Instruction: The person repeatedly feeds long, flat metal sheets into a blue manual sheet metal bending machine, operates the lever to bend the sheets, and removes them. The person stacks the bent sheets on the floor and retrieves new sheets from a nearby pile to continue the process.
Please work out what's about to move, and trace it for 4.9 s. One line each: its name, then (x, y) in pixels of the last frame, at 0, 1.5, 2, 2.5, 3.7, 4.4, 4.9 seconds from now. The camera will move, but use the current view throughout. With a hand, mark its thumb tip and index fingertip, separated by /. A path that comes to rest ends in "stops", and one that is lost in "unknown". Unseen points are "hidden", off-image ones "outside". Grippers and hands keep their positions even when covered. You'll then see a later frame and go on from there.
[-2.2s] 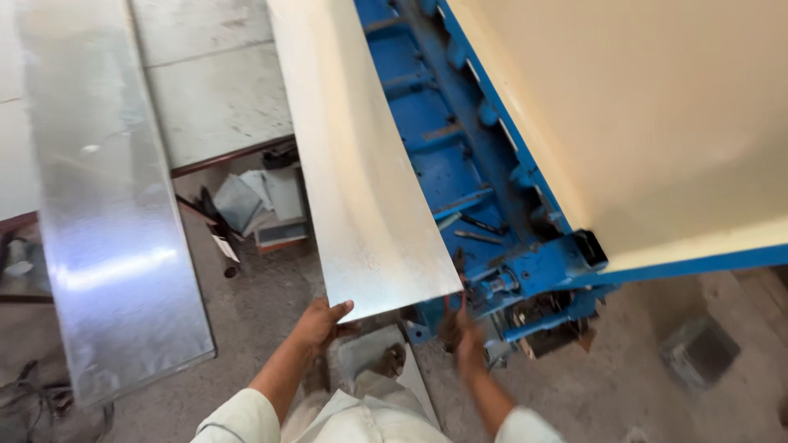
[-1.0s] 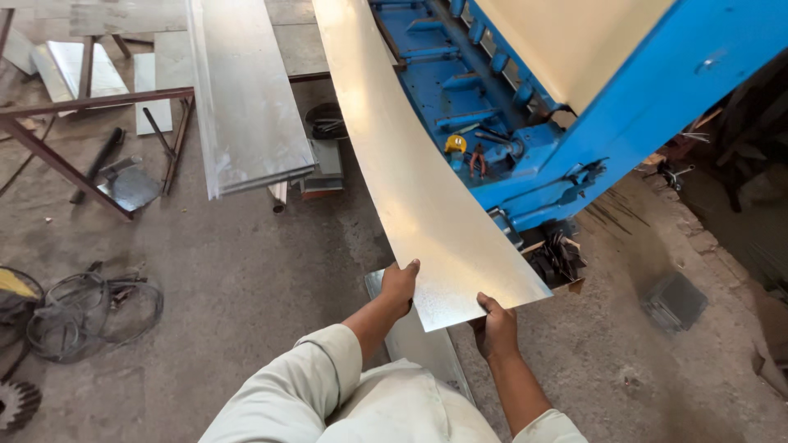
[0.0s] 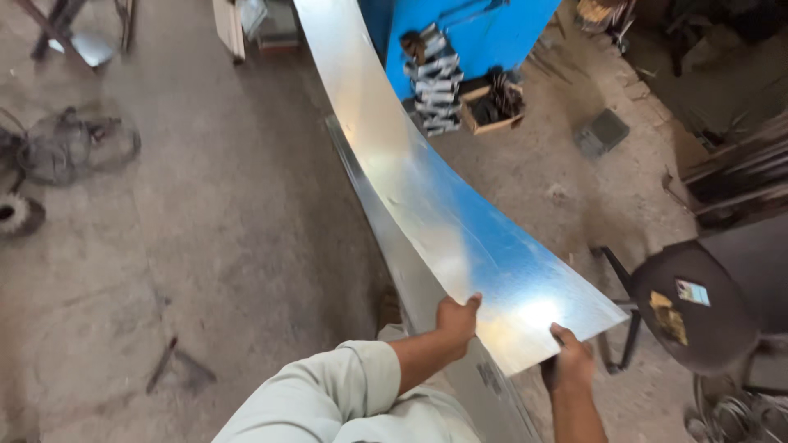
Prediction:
long galvanized metal sheet: (400, 178) (505, 377) (384, 245) stops
left hand: (479, 296)/(466, 308) outside outside outside (372, 271)/(365, 278) (317, 74)/(315, 86) outside
right hand: (557, 326)/(557, 320) outside outside outside (497, 192)/(491, 189) (432, 79)/(427, 84) outside

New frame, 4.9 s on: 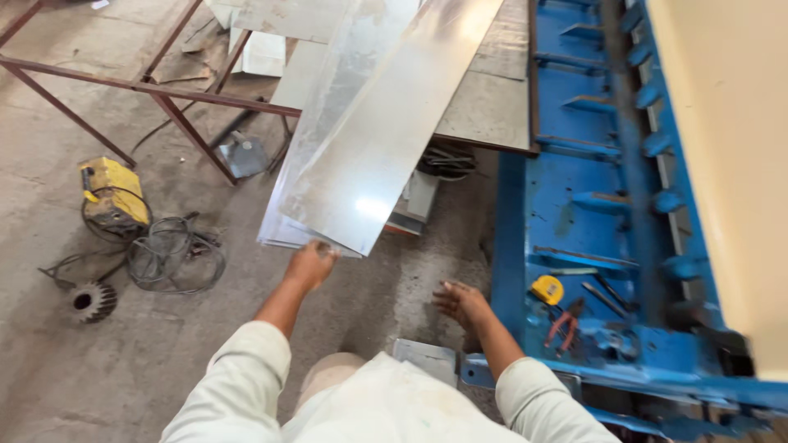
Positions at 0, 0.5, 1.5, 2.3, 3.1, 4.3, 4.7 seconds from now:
long galvanized metal sheet: (394, 117) (405, 144) (523, 138) (549, 157) (550, 157) (557, 149) (556, 146)
left hand: (338, 252)/(326, 245) (338, 205)/(312, 198) (520, 228)/(499, 243) (575, 247)/(568, 242) (577, 240)/(568, 238) stops
right hand: (447, 285)/(442, 282) (407, 241)/(412, 246) (631, 265)/(625, 270) (636, 257)/(639, 265) (638, 255)/(641, 263) (654, 259)/(648, 269) (650, 258)/(645, 269)

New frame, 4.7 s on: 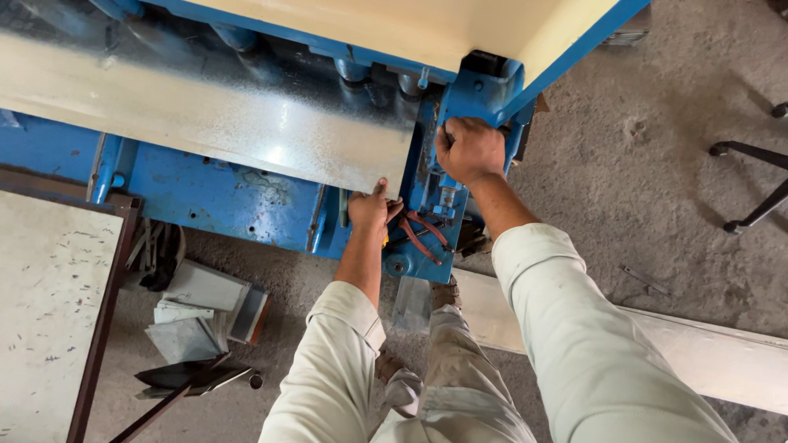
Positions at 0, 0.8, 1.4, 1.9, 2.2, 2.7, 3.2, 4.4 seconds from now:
long galvanized metal sheet: (209, 111) (229, 102) (231, 104) (230, 102) (233, 103) (239, 102) (239, 102) (248, 107)
left hand: (383, 178)/(378, 191) (385, 182)/(380, 184) (385, 180)/(380, 185) (384, 180)/(379, 186) (385, 180)/(380, 184) (386, 180)/(381, 184) (385, 181)/(380, 184) (406, 179)/(406, 180)

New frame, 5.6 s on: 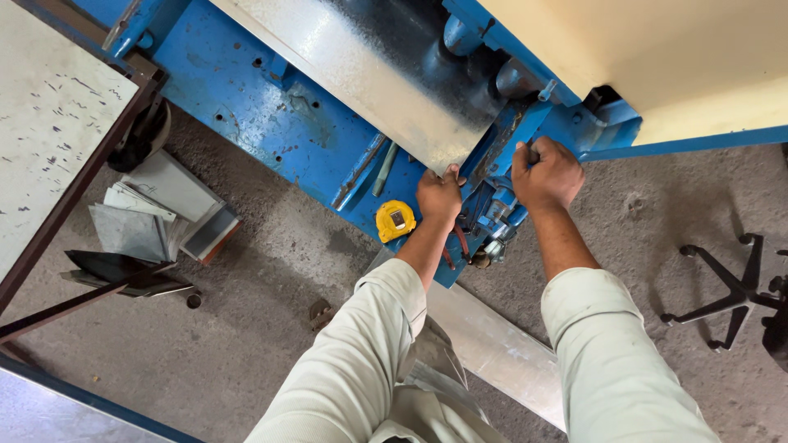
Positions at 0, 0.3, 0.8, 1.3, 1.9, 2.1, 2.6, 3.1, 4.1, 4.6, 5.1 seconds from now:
long galvanized metal sheet: (357, 62) (360, 64) (360, 62) (356, 55) (355, 55) (355, 56) (352, 53) (351, 54) (340, 48) (336, 44) (321, 33)
left hand: (453, 166)/(451, 173) (453, 166)/(451, 176) (453, 166)/(452, 169) (455, 166)/(452, 177) (455, 166)/(451, 181) (455, 165)/(451, 181) (455, 167)/(451, 178) (455, 167)/(451, 180) (453, 171)/(448, 177) (452, 172)/(448, 172) (440, 165)/(433, 160)
right hand: (522, 146)/(535, 166) (523, 145)/(536, 166) (521, 145)/(536, 166) (522, 146)/(536, 167) (523, 144)/(536, 166) (523, 145)/(537, 165) (522, 145)/(535, 165) (523, 146)/(535, 165) (520, 150)/(533, 168) (521, 151)/(532, 168) (514, 162)/(527, 175)

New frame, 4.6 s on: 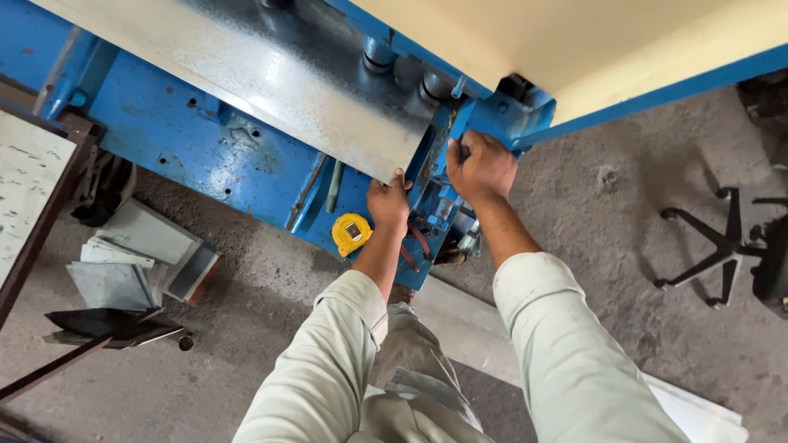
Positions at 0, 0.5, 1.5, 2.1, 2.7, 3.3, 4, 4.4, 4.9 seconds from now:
long galvanized metal sheet: (259, 68) (239, 60) (230, 253) outside outside outside outside outside outside
left hand: (399, 171)/(396, 171) (385, 166)/(379, 162) (404, 363)/(402, 345) outside outside outside outside outside outside
right hand: (452, 139)/(466, 153) (447, 150)/(463, 161) (463, 325)/(440, 322) (567, 431)/(548, 409) outside outside outside outside outside

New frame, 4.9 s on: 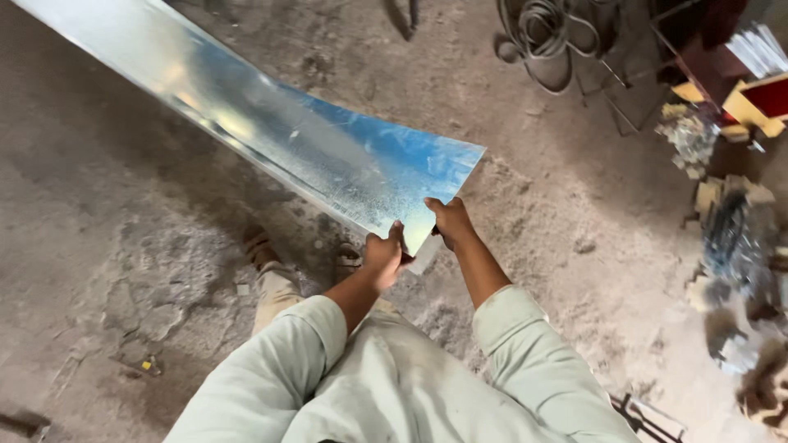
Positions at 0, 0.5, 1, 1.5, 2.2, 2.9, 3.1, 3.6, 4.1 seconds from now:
long galvanized metal sheet: (240, 111) (227, 49) stops
left hand: (399, 224)/(405, 241) (293, 207)/(284, 212) (220, 195)/(215, 198) (81, 152)/(80, 155) outside outside outside outside outside
right hand: (429, 201)/(429, 204) (443, 257)/(459, 260) (348, 155)/(356, 145) (248, 98)/(255, 81) outside outside outside outside outside

